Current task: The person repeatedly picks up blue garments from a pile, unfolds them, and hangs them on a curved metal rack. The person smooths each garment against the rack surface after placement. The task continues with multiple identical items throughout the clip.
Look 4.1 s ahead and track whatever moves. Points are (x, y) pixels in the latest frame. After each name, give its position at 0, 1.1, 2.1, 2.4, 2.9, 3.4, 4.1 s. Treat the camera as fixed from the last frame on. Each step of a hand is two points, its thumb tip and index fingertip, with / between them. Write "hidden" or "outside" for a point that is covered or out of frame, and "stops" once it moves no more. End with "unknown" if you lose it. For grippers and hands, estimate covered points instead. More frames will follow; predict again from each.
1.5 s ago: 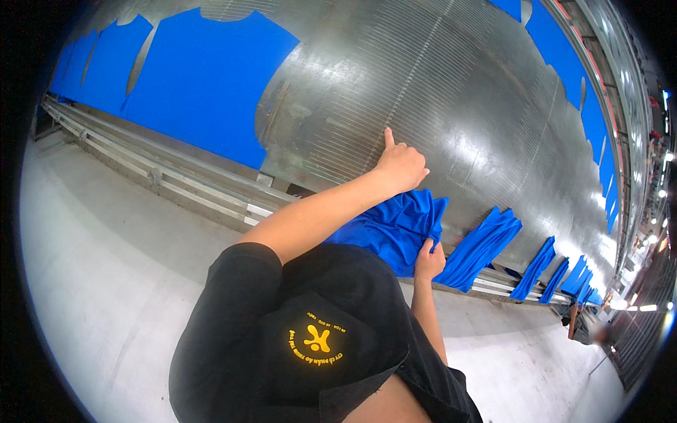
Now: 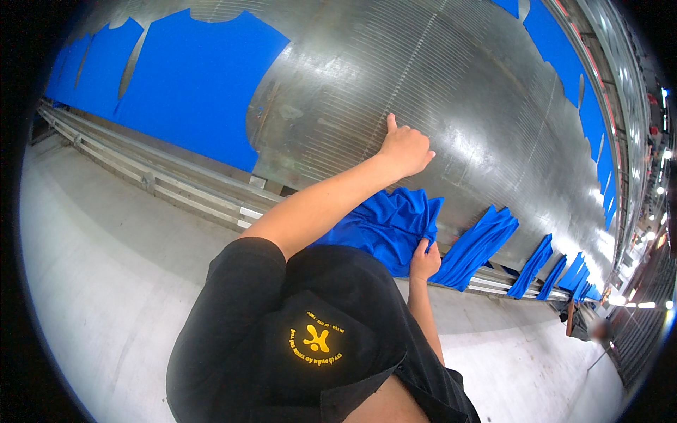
blue shirt panel: (389, 226) (388, 226) (385, 226) (386, 225) (377, 223) (373, 215) (371, 215)
left hand: (431, 156)/(414, 151) (440, 143)/(421, 142) (439, 133)/(422, 131) (444, 128)/(428, 128) (463, 123)/(455, 123) unknown

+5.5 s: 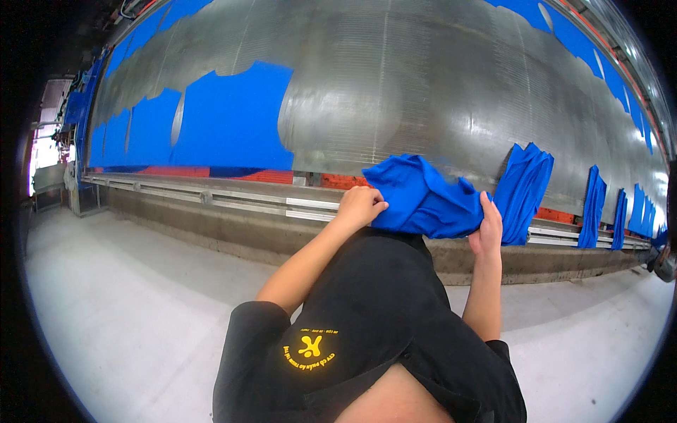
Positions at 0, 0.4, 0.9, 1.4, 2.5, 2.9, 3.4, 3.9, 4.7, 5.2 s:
blue shirt panel: (423, 199) (431, 201) (369, 201) (373, 151) (377, 141) (377, 143) stops
left hand: (388, 207)/(375, 201) (380, 198)/(374, 200) (249, 176)/(252, 162) (263, 86)/(267, 77) (295, 91)/(298, 89) (296, 96)/(299, 93) (296, 98)/(299, 95) (296, 101)/(299, 98) stops
right hand: (484, 194)/(475, 192) (501, 197)/(494, 194) (479, 192)/(471, 192) (493, 119)/(484, 119) (462, 114)/(455, 117) (462, 119)/(456, 122) (460, 123)/(455, 125) (460, 125)/(454, 128) stops

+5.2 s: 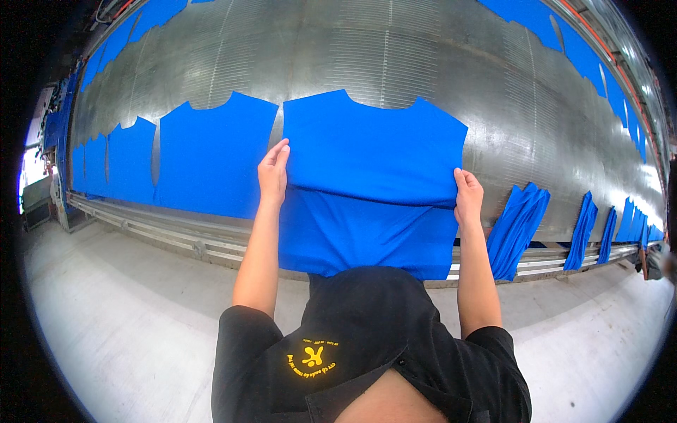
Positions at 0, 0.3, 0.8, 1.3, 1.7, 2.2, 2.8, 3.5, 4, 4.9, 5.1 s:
blue shirt panel: (371, 185) (371, 185) (371, 185) (370, 185) (367, 184) (365, 191) (370, 242) (372, 233) (369, 175) (373, 165) (372, 166)
left hand: (286, 147)/(288, 141) (286, 147)/(288, 140) (286, 146)/(288, 140) (283, 148)/(281, 141) (242, 232)/(251, 242) (263, 261)/(267, 261) (206, 297)/(198, 281) (222, 281)/(222, 273) (281, 226)/(276, 218) (376, 189)/(373, 156) (431, 186)/(432, 153)
right hand: (458, 170)/(452, 171) (457, 171)/(452, 171) (457, 173)/(452, 174) (461, 177)/(458, 177) (463, 262)/(461, 268) (443, 275)/(439, 276) (499, 301)/(504, 290) (486, 296)/(489, 291) (444, 245)/(449, 239) (458, 229)/(461, 230) (463, 233)/(464, 232)

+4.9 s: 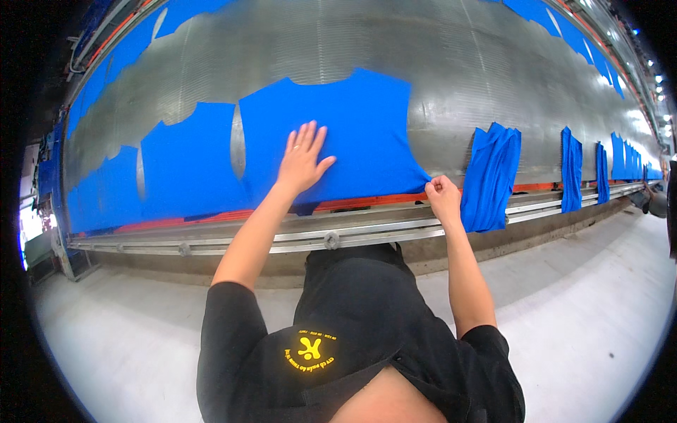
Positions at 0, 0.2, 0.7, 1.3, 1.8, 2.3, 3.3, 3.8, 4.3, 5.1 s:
blue shirt panel: (491, 176) (491, 176) (491, 176) (491, 176) (491, 176) (491, 178) (517, 205) (528, 178) (500, 141) (489, 146)
left hand: (332, 158)/(323, 128) (386, 145)/(379, 114) (356, 188)/(347, 155) (321, 150)/(301, 124) (332, 139)/(314, 112) (389, 192)/(389, 166) (462, 197)/(459, 192) (472, 121)/(469, 122) (434, 90)/(435, 93) (418, 114)/(418, 117)
right hand: (428, 185)/(433, 187) (433, 186)/(435, 185) (438, 191)/(441, 185) (320, 129)/(332, 99) (366, 171)/(381, 144) (498, 212)/(505, 205) (558, 194)/(552, 194) (572, 141)/(568, 142) (544, 116)/(539, 118) (534, 126)/(529, 129)

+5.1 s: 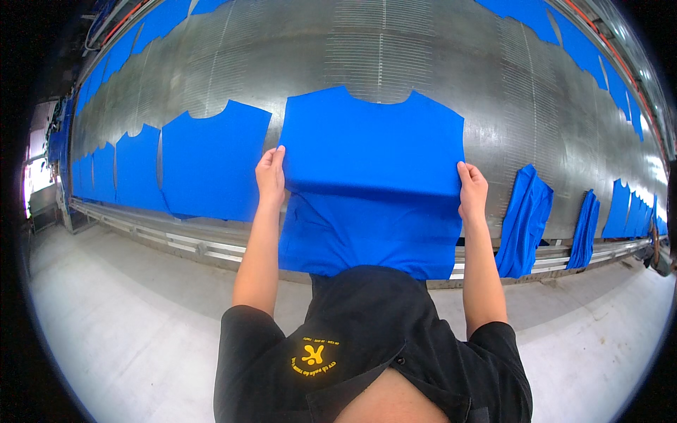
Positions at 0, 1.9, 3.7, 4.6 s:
left hand: (281, 147)/(286, 149) (282, 160)/(289, 163) unknown
right hand: (462, 163)/(456, 165) (460, 174)/(454, 176) (455, 178)/(450, 180) (454, 179)/(450, 181)

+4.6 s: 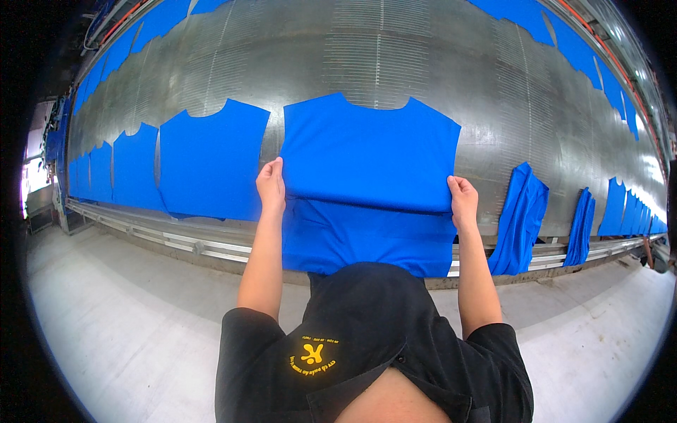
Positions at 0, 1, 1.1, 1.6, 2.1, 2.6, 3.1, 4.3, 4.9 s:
blue shirt panel: (369, 187) (366, 189) (366, 189) (366, 189) (366, 189) (368, 188) (367, 188) (367, 249) (370, 249)
left hand: (278, 159)/(284, 161) (285, 108)/(281, 115) (286, 108)/(282, 114) (286, 107)/(283, 111) (284, 104)/(279, 102) (278, 129)/(270, 125) (282, 256)/(264, 256) (164, 291)/(175, 282) (184, 281)/(183, 265)
right hand: (451, 177)/(447, 179) (479, 197)/(476, 199) (478, 200)/(475, 201) (475, 198)/(472, 200) (475, 200)/(471, 202) (472, 222)/(469, 224) (439, 260)/(431, 262) (521, 281)/(511, 286) (512, 287)/(515, 276)

